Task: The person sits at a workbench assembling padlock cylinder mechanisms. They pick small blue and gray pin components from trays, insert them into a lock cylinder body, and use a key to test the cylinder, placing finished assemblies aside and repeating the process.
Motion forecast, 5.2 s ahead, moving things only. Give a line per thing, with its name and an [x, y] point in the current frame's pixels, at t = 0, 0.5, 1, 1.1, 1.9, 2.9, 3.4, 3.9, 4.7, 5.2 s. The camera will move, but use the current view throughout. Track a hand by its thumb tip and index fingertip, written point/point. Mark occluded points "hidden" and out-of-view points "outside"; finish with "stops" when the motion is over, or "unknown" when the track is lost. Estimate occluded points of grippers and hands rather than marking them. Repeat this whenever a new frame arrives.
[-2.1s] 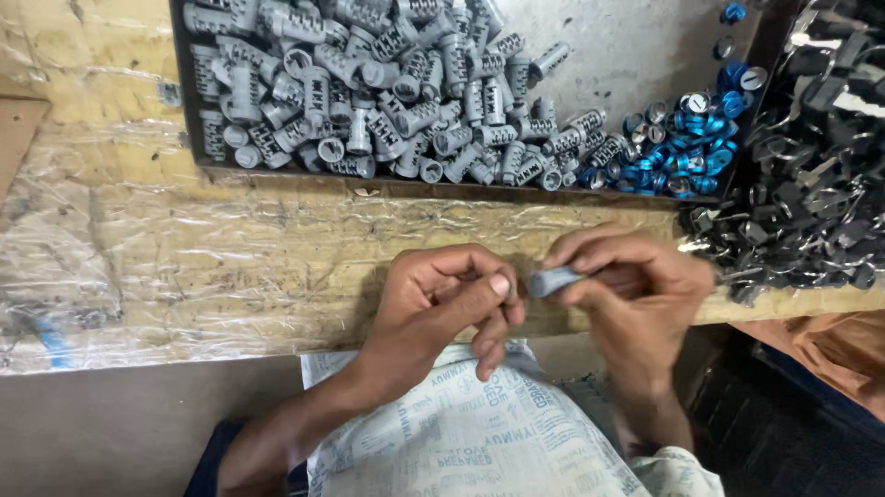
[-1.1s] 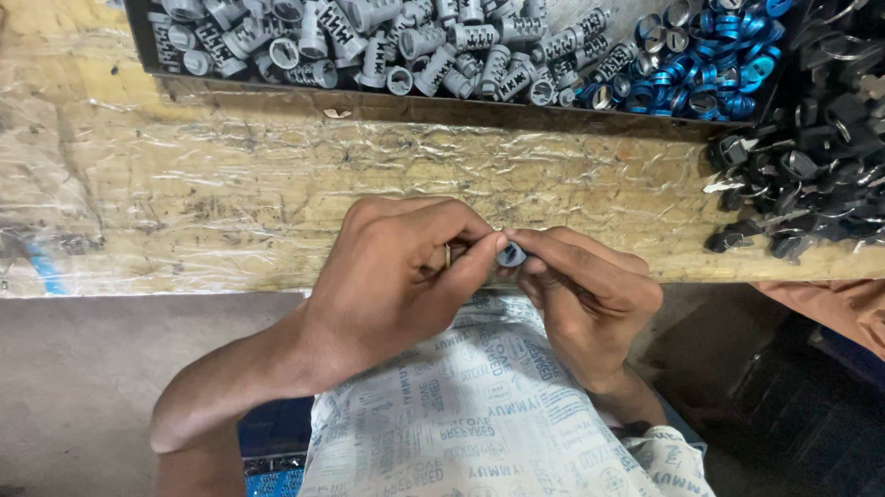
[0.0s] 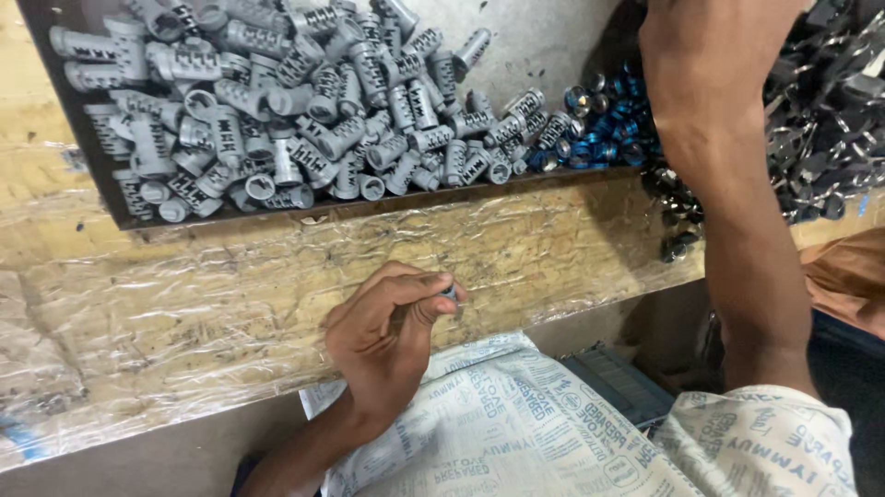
gray lock cylinder: [449, 293] [455, 282] [441, 271] [441, 273] hidden [428, 310] [430, 305] [443, 293] [437, 305] hidden
blue cylinder cap: hidden hidden hidden hidden [500, 294] [434, 308] [438, 302] [452, 290] [447, 303] [450, 309]
pair of black-headed keys on a ring: hidden hidden hidden hidden hidden hidden [586, 243] [500, 273] [536, 313] [541, 216]
left hand: [448, 292]/[447, 281] [454, 282]/[453, 276] [442, 275]/[440, 265] [440, 276]/[438, 265] [496, 301]/[480, 297] [443, 306]/[434, 295] [444, 300]/[441, 290] [457, 295]/[456, 278] [452, 313]/[454, 289] [445, 320]/[457, 307]
right hand: outside outside/[646, 0] [566, 15]/[591, 34] [585, 8]/[600, 13] [503, 285]/[508, 278] [599, 238]/[633, 213] [615, 249]/[610, 238] [528, 263]/[528, 253] [557, 298]/[568, 297] [450, 326]/[447, 297]

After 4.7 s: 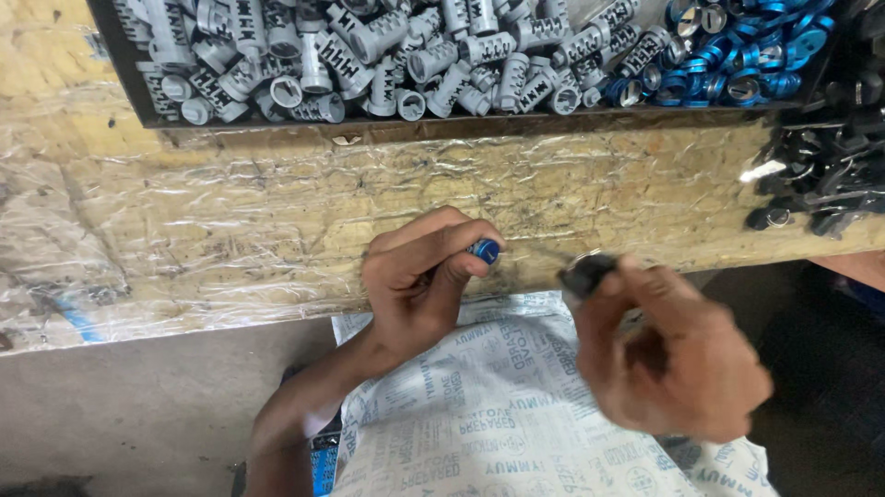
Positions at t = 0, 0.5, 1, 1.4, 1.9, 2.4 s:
gray lock cylinder: [476, 250] hidden hidden hidden hidden [457, 234]
blue cylinder cap: [487, 250] [490, 257] [492, 263] [485, 276] [492, 254] [468, 235]
pair of black-headed keys on a ring: [586, 273] [612, 162] [612, 162] [612, 162] [592, 170] [535, 206]
left hand: [491, 260]/[497, 236] [482, 268]/[497, 256] [486, 256]/[502, 254] [494, 280]/[500, 273] [486, 258]/[505, 248] [474, 238]/[478, 215]
right hand: [615, 259]/[628, 260] [487, 275]/[488, 242] [469, 286]/[508, 260] [492, 274]/[508, 277] [599, 191]/[620, 178] [542, 238]/[562, 232]

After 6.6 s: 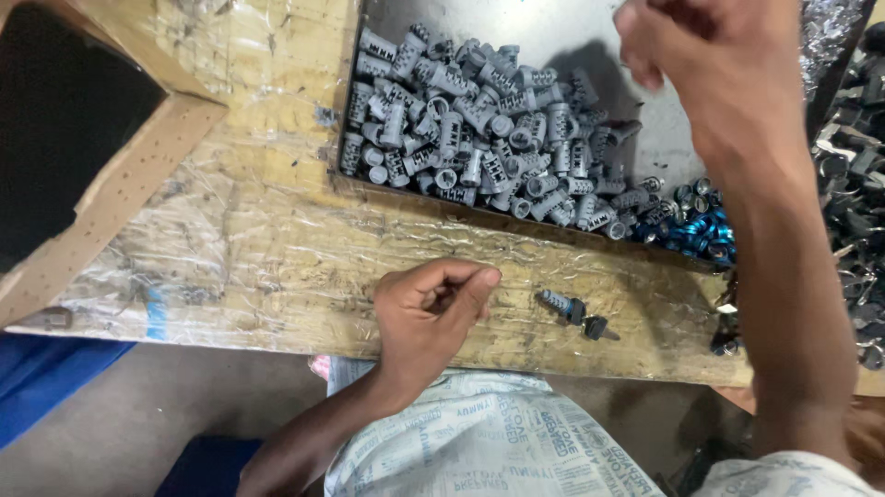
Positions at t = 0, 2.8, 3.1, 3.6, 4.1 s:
left hand: [491, 276]/[494, 281] [511, 281]/[513, 286] [528, 290]/[540, 290] [544, 317]/[557, 308] [535, 314]/[543, 308]
right hand: [632, 66]/[624, 78] outside [554, 312]/[569, 305] [563, 318]/[578, 324] [560, 314]/[556, 308]

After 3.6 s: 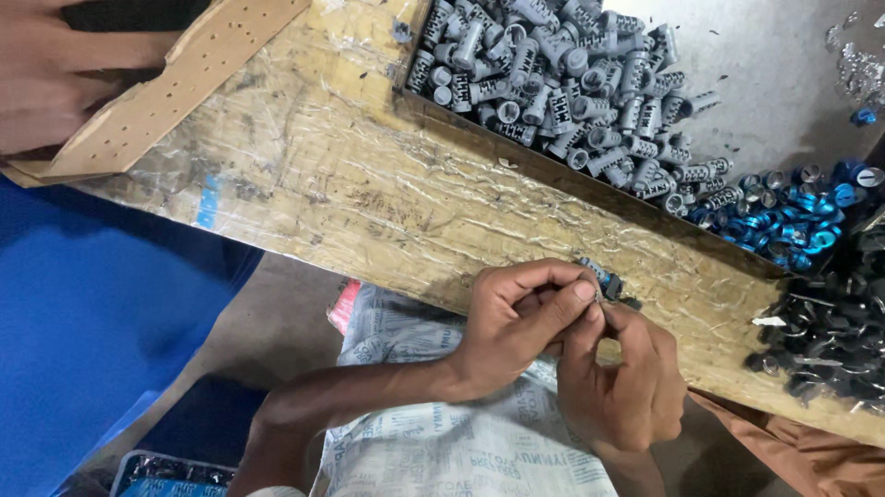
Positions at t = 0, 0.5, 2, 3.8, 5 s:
gray lock cylinder: hidden hidden [575, 303] [519, 255] [524, 270]
left hand: [581, 292]/[596, 288] [573, 285]/[581, 282] [562, 285]/[558, 301] [512, 244]/[519, 239] [523, 267]/[528, 254]
right hand: [600, 298]/[616, 305] [599, 290]/[597, 282] [589, 306]/[587, 279] outside [833, 160]/[832, 138]

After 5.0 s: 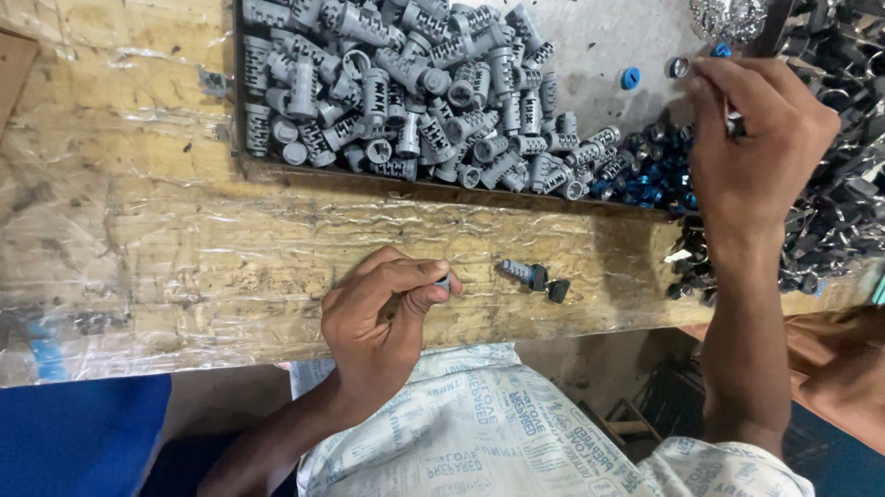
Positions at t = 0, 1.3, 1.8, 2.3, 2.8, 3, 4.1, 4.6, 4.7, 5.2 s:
gray lock cylinder: [516, 269] [516, 269] [516, 269] [513, 224] [479, 259] [456, 260] hidden hidden hidden hidden
blue cylinder cap: [531, 276] [531, 276] [531, 276] [517, 235] [481, 263] [464, 264] hidden hidden hidden hidden
pair of black-headed keys on a ring: [549, 284] [549, 284] [537, 285] [529, 264] [481, 280] [479, 280] hidden hidden hidden hidden
gray lock cylinder: [442, 283] [498, 347] [466, 303] [452, 289] hidden hidden hidden hidden hidden hidden
blue cylinder cap: [631, 79] hidden [463, 303] [451, 287] [441, 294] hidden hidden hidden hidden hidden
left hand: [441, 279]/[442, 266] [503, 364]/[511, 353] [475, 313]/[478, 296] [467, 302]/[474, 278] [464, 296]/[460, 282] [462, 297]/[469, 285] [512, 294]/[516, 266] [467, 257]/[471, 252] [472, 255]/[472, 253] [475, 247]/[474, 250]
right hand: [693, 92]/[689, 72] [481, 376]/[511, 345] [546, 301]/[554, 267] [533, 281]/[551, 277] [478, 286]/[496, 289] [478, 291]/[499, 296] [565, 247]/[571, 241] outside unknown

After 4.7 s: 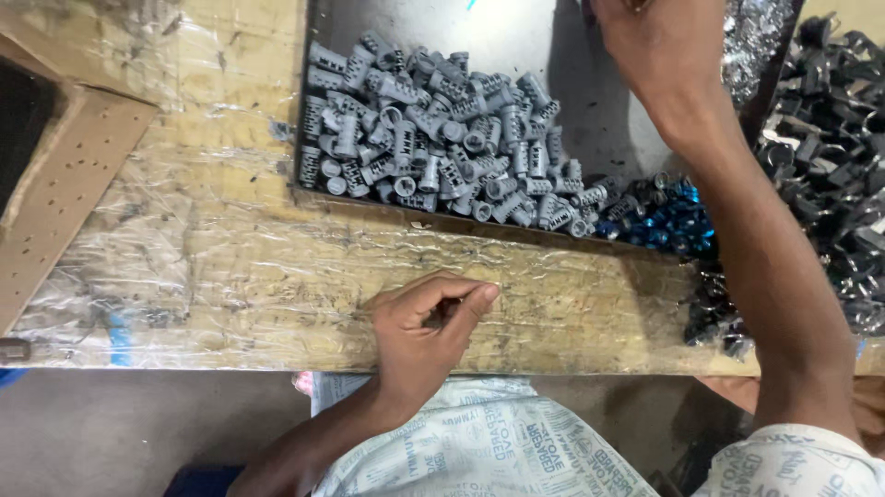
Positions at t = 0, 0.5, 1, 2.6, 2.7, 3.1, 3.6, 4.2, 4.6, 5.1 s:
left hand: [487, 288]/[488, 287] [490, 281]/[490, 283] [541, 316]/[538, 308] [483, 286]/[481, 295] [478, 293]/[484, 300] [501, 321]/[514, 322] [503, 332]/[514, 327] [516, 326]/[528, 322] [513, 334]/[520, 334] [492, 306]/[494, 316]

